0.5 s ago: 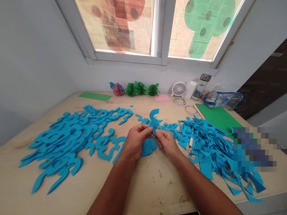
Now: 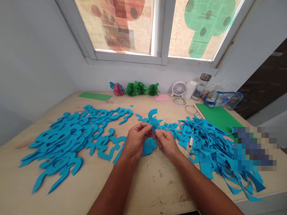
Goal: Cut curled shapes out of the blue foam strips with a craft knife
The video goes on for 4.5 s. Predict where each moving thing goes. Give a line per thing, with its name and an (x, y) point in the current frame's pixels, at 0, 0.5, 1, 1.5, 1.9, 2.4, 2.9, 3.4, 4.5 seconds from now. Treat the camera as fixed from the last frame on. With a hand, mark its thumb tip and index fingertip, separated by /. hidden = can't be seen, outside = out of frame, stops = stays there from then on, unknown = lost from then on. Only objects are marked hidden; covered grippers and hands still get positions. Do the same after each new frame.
small dark scissors: (155, 133) (155, 133) (155, 133) (156, 132) (160, 127) (173, 126) (178, 123) (174, 125) (152, 143)
curled blue foam cutout: (153, 121) (153, 121) (153, 121) (154, 120) (149, 120) (151, 121) (121, 136) hidden hidden
blue foam strip: hidden hidden hidden hidden hidden hidden hidden (129, 145) (136, 143)
left hand: (154, 126)/(150, 128) (154, 126)/(151, 128) (155, 127)/(152, 128) (155, 127)/(152, 129) (150, 126)/(147, 126) (151, 126)/(148, 127) (123, 133)/(121, 130) (127, 150)/(124, 149) (136, 145)/(131, 150)
right hand: (156, 129)/(155, 140) (156, 129)/(155, 139) (157, 129)/(155, 139) (157, 129)/(156, 139) (159, 128)/(156, 134) (166, 125)/(165, 129) (172, 124)/(172, 120) (169, 126)/(167, 125) (143, 151)/(145, 153)

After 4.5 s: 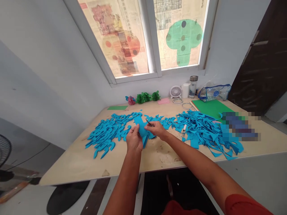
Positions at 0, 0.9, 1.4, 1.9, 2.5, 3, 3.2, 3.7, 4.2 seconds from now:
small dark scissors: (149, 124) (156, 131) (156, 124) (156, 121) stops
blue foam strip: (141, 126) (139, 119) (145, 113) stops
left hand: (140, 124)/(138, 128) (144, 119)/(143, 124) (150, 113)/(150, 117) (150, 111)/(151, 116) (150, 112)/(151, 115) (149, 112)/(150, 116) (150, 113)/(151, 116) (152, 113)/(152, 119) (152, 114)/(152, 119)
right hand: (144, 127)/(145, 130) (153, 123)/(152, 130) (154, 116)/(153, 126) (156, 115)/(155, 124) stops

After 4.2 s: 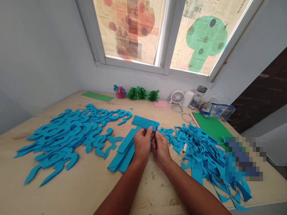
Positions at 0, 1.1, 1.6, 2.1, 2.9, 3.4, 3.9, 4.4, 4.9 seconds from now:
left hand: (153, 126)/(151, 134) (156, 128)/(153, 136) (155, 130)/(153, 136) (155, 130)/(151, 137) (155, 131)/(152, 138) (155, 131)/(152, 135) (154, 130)/(150, 135) (155, 131)/(151, 135) (155, 134)/(153, 137)

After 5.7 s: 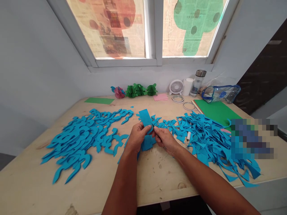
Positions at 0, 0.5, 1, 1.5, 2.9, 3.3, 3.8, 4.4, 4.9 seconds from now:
small dark scissors: (154, 131) (155, 132) (154, 132) (154, 132) (154, 132) (154, 132) (156, 129) (159, 131) (160, 134)
blue foam strip: (146, 120) (146, 120) (148, 121) (150, 121) (152, 122) (151, 123) (150, 121) (153, 123) (153, 123)
left hand: (153, 127)/(151, 131) (152, 126)/(150, 130) (152, 127)/(151, 131) (154, 127)/(151, 131) (154, 128)/(152, 130) (149, 124)/(147, 127) (152, 125)/(148, 126) (157, 126)/(153, 129) (154, 125)/(152, 128)
right hand: (153, 127)/(153, 136) (153, 127)/(153, 137) (153, 127)/(153, 138) (153, 127)/(153, 137) (153, 127)/(154, 137) (152, 127)/(153, 138) (156, 125)/(154, 135) (158, 124)/(161, 135) (158, 123)/(157, 133)

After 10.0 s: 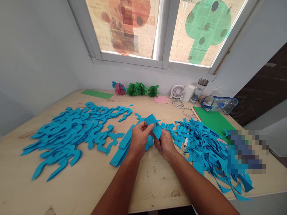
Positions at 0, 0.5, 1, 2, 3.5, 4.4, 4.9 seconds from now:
small dark scissors: (160, 140) (159, 136) (157, 134) stops
blue foam strip: (154, 125) (152, 128) (151, 130) (150, 132) (150, 136) (149, 136) (148, 137)

